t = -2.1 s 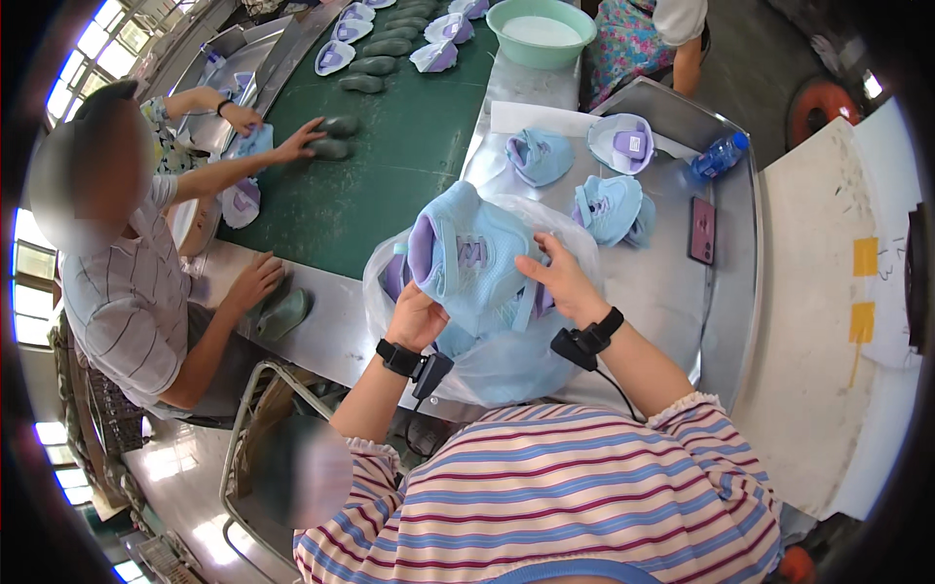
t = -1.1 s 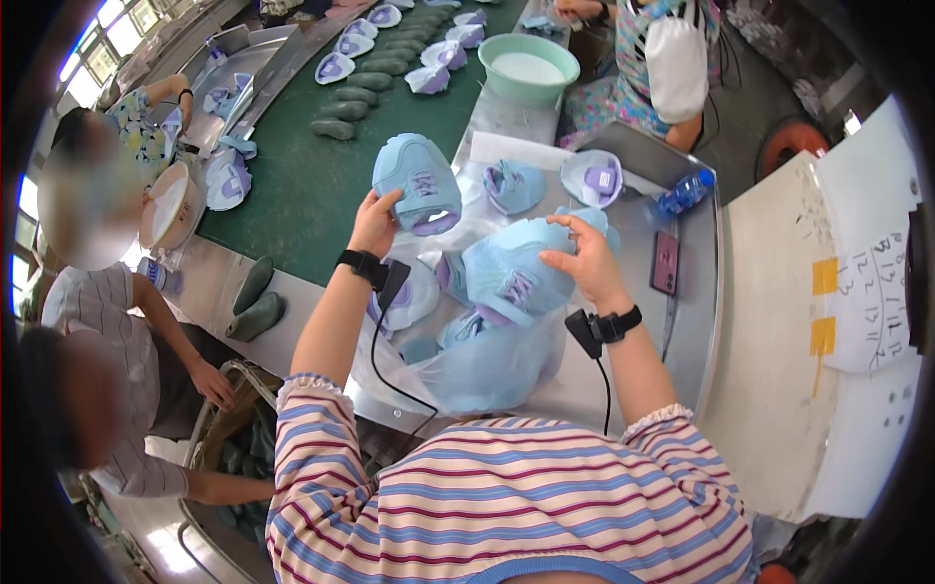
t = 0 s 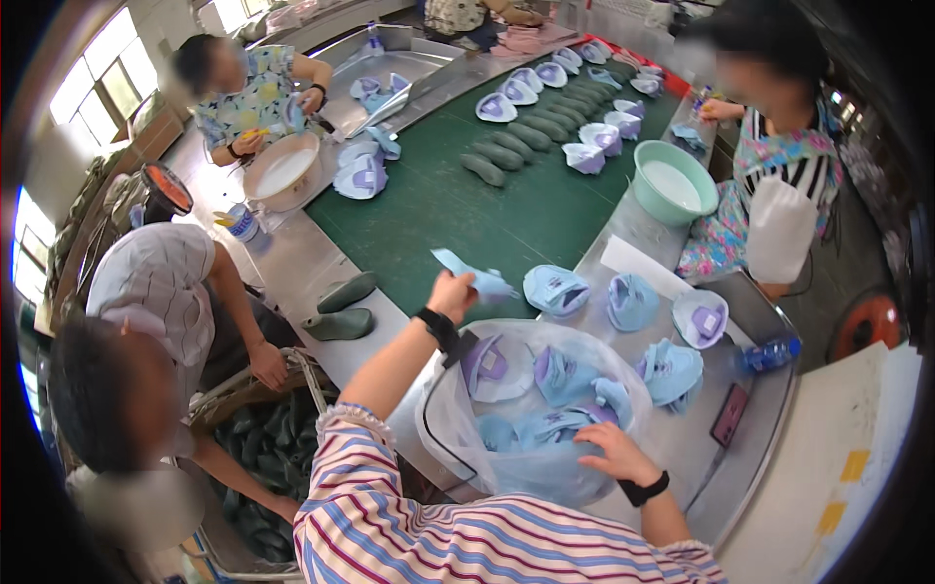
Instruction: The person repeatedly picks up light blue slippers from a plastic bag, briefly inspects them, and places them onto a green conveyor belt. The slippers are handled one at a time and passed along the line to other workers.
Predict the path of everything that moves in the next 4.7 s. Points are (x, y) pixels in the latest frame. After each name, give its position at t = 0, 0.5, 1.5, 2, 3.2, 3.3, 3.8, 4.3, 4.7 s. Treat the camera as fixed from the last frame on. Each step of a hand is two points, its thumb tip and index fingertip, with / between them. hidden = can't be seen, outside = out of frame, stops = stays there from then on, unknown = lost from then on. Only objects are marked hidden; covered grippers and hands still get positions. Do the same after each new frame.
light blue shoe upper: (472, 274) (392, 233) stops
light blue shoe upper: hidden hidden (549, 391) (532, 315) (433, 187) (426, 179) stops
light blue shoe upper: (567, 377) (567, 377) (627, 393) (631, 374) (622, 324) stops
stack of light blue shoe uppers: hidden hidden hidden hidden (557, 444) (569, 448) (561, 442) (543, 424) (541, 365)
left hand: (467, 272)/(463, 265) (534, 330)/(541, 314) (521, 375)/(520, 361) (500, 320)/(507, 304) (527, 441)/(550, 403) (521, 477)/(552, 429) (545, 454)/(533, 412) (520, 429)/(525, 391) (523, 414)/(510, 371)
right hand: (583, 459)/(579, 437) (606, 442)/(608, 427) (648, 415)/(656, 383) (663, 346)/(657, 329) (577, 471)/(588, 420) (585, 488)/(604, 429) (575, 456)/(597, 416) (609, 444)/(611, 414) (619, 435)/(604, 396)

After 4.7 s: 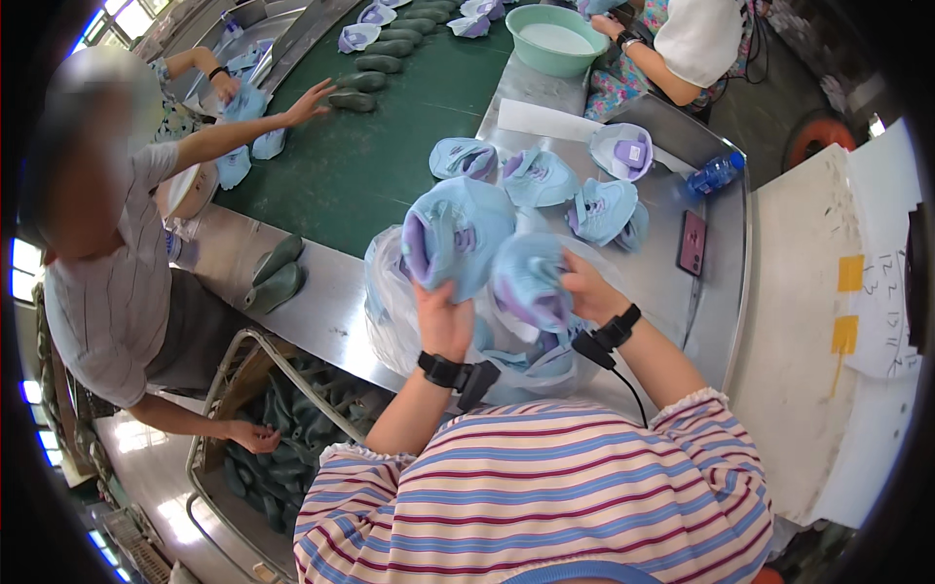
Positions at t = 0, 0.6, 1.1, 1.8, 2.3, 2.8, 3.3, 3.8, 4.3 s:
stack of light blue shoe uppers: (457, 234) (487, 222) (473, 168) (493, 184) stops
light blue shoe upper: hidden hidden hidden (503, 244) (466, 273) (479, 285) (472, 285) (467, 286) (453, 268)
light blue sneaker on a last: hidden hidden hidden hidden hidden hidden (752, 179) (703, 248) (663, 323)
left hand: (455, 288)/(428, 250) (435, 245)/(450, 238) (519, 332)/(529, 287) (496, 274)/(498, 260) (456, 300)/(458, 282) (467, 314)/(469, 302) (462, 312)/(463, 299) (456, 313)/(455, 297) (443, 293)/(449, 285)
right hand: (558, 278)/(534, 245) (506, 208)/(502, 185) (477, 167)/(496, 148) (562, 367)/(553, 342) (565, 346)/(553, 322) (559, 346)/(545, 331) (734, 196)/(741, 212) (678, 262)/(697, 261) (613, 325)/(615, 307)

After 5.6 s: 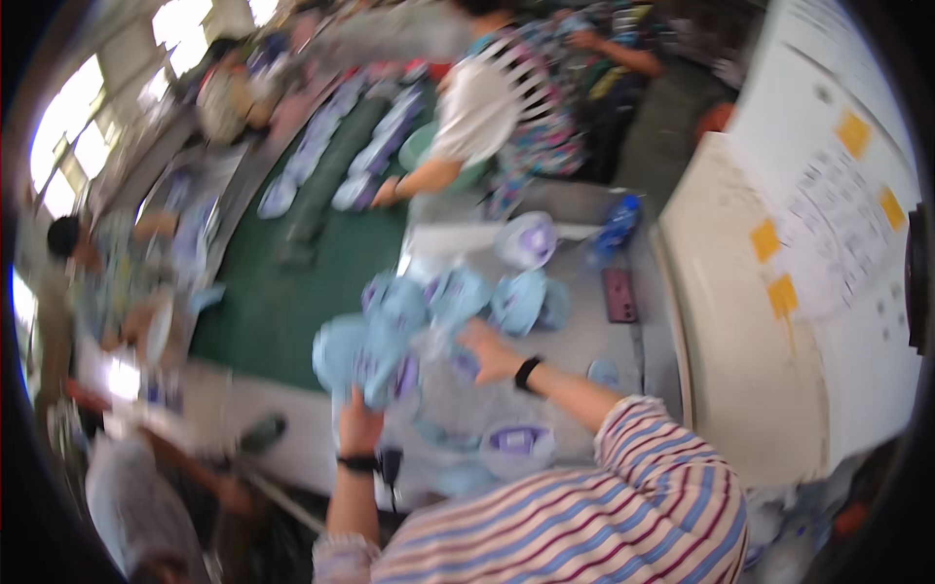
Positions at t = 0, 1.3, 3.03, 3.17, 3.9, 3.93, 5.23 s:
light blue shoe upper: (362, 358) (351, 284) stops
light blue shoe upper: (465, 358) (434, 331) (389, 278) stops
light blue shoe upper: hidden hidden (453, 395) (407, 354) (353, 355) (357, 357) (373, 310)
light blue shoe upper: (516, 444) (516, 444) (516, 359) (532, 323) (417, 356) (423, 359) (376, 311)
left hand: (371, 396)/(365, 384) (412, 337)/(408, 325) (449, 411)/(446, 398) (412, 378)/(411, 364) (392, 378)/(388, 359) (396, 378)/(392, 361) (365, 327)/(342, 314)
right hand: (472, 381)/(452, 338) (473, 363)/(451, 336) (548, 349)/(556, 343) (564, 327)/(573, 314) (469, 369)/(478, 330) (469, 366)/(476, 326) outside

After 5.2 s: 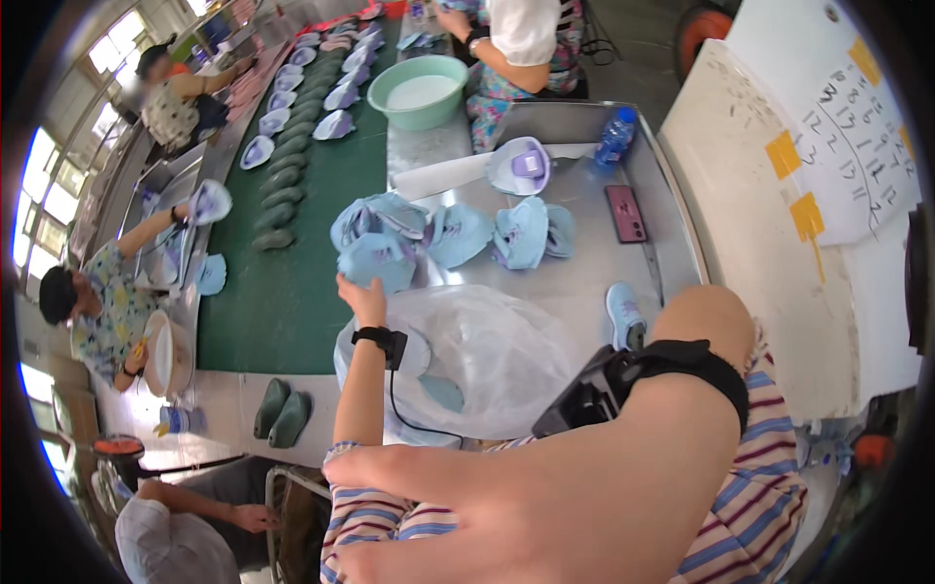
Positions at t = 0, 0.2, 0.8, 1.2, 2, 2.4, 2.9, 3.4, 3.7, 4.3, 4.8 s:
translucent plastic bag: (465, 358) (465, 358) (465, 358) (465, 358) (498, 342) (504, 341) (505, 345) (498, 363) stops
bunch of light blue shoe uppers: hidden hidden (388, 360) (388, 360) (423, 361) (461, 362) (359, 355) (348, 331) (434, 341) (344, 351) (363, 341)
light blue shoe upper: hidden hidden (426, 393) (426, 393) (426, 393) (426, 393) (426, 393) (518, 333) (468, 317) (369, 340) (371, 329)
left hand: (369, 283)/(344, 273) (430, 345)/(425, 324) (438, 422)/(416, 402) (411, 420)/(396, 403) (430, 372)/(424, 354) (448, 403)/(451, 368) (389, 386)/(381, 350) (355, 358)/(362, 341) (418, 343)/(419, 327) (338, 372)/(328, 357) (348, 354)/(352, 337)
right hand: outside outside outside/(602, 574) (746, 511)/(725, 497) (556, 333)/(547, 308) (475, 275)/(480, 253) (553, 332)/(534, 304) (518, 333)/(480, 300) (455, 320)/(435, 275) (510, 368)/(512, 342) (525, 345)/(497, 344)

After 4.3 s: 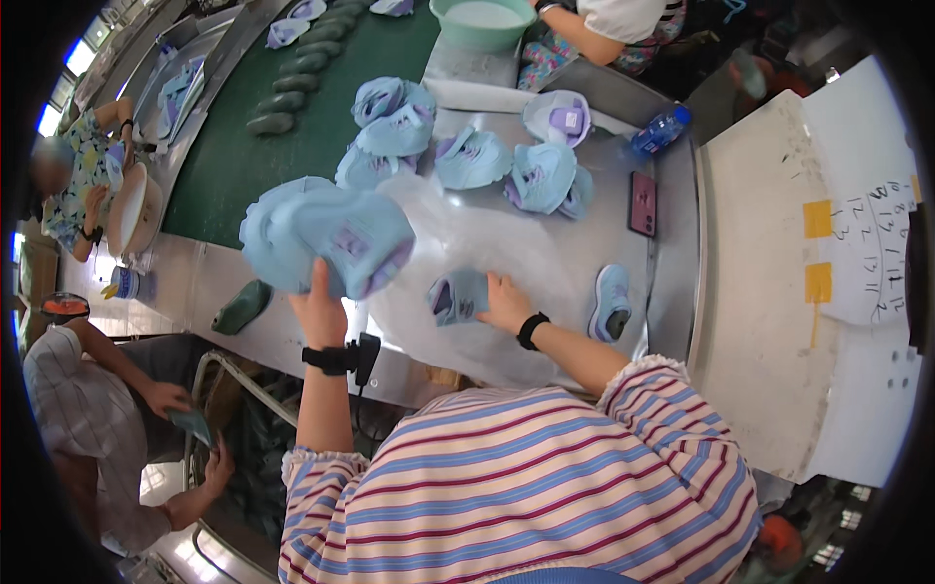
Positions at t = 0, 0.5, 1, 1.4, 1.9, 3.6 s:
bunch of light blue shoe uppers: (324, 238) (348, 233) (287, 218) (436, 220) (431, 244) (180, 148)
light blue shoe upper: (348, 238) (354, 227) (294, 213) (417, 218) (422, 246) (180, 148)
light blue shoe upper: (460, 296) (485, 303) (477, 299) (499, 314) (502, 317) hidden
left hand: (310, 261)/(302, 242) (325, 245)/(335, 228) (279, 244)/(290, 232) (388, 256)/(426, 227) (417, 288)/(417, 268) (350, 210)/(349, 181)
right hand: (482, 311)/(492, 285) (518, 290)/(491, 278) (507, 294)/(486, 278) (509, 312)/(489, 309) (509, 319)/(504, 316) (515, 345)/(504, 330)

